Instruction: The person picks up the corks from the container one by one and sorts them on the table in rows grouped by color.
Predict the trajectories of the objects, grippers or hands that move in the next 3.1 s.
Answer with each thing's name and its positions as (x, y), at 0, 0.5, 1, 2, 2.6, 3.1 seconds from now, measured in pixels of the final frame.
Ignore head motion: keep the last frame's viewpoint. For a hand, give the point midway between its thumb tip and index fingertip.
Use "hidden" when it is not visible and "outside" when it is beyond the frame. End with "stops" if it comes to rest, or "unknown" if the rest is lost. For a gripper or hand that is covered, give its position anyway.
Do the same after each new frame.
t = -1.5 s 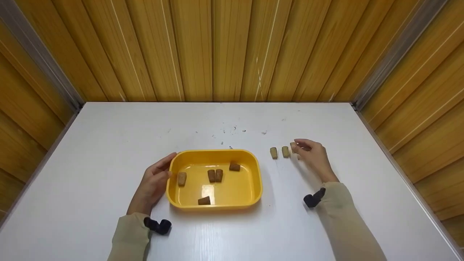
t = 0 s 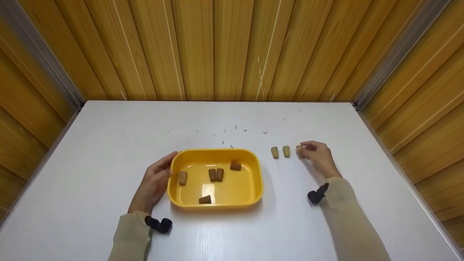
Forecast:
right hand: (303, 148) (303, 150) (303, 149) (306, 147) (303, 143) (289, 139)

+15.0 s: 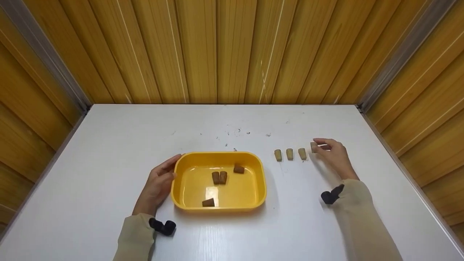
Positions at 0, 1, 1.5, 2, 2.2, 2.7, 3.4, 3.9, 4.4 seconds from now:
right hand: (317, 145) (319, 151) (319, 151) (320, 152) (318, 153) (317, 154) (321, 153) (323, 153) (324, 149)

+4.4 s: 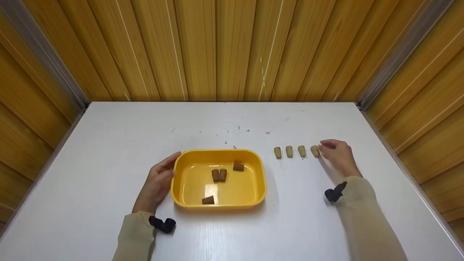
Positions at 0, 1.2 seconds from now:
right hand: (324, 147) (304, 138)

